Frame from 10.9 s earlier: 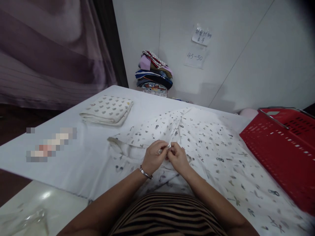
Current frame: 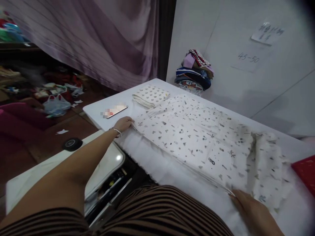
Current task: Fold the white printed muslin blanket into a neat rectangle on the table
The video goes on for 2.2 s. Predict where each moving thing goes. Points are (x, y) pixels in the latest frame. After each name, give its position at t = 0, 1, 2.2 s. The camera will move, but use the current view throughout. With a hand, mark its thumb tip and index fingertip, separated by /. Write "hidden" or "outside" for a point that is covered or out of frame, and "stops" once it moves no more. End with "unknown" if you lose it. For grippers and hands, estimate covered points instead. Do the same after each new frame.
left hand: (134, 121)/(134, 119) (150, 131)/(152, 131) (151, 140)/(154, 142)
right hand: (233, 198)/(230, 198) (201, 164)/(196, 159) (199, 174)/(190, 168)

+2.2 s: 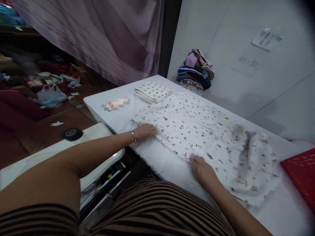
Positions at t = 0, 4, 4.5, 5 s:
white printed muslin blanket: (206, 138) (194, 119) (190, 119) (188, 119)
left hand: (152, 133)/(155, 135) (194, 143)/(191, 145) stops
right hand: (197, 167)/(189, 161) (260, 164)/(263, 163) (251, 168)/(257, 171) (251, 169)/(257, 173)

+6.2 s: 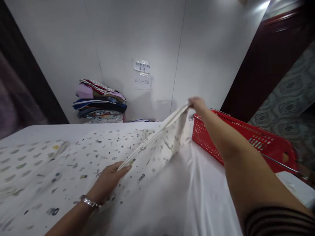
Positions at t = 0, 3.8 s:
white printed muslin blanket: (101, 167) (124, 160)
left hand: (131, 165)/(131, 169) (138, 182)/(142, 175)
right hand: (191, 90)/(187, 91) (184, 128)/(185, 125)

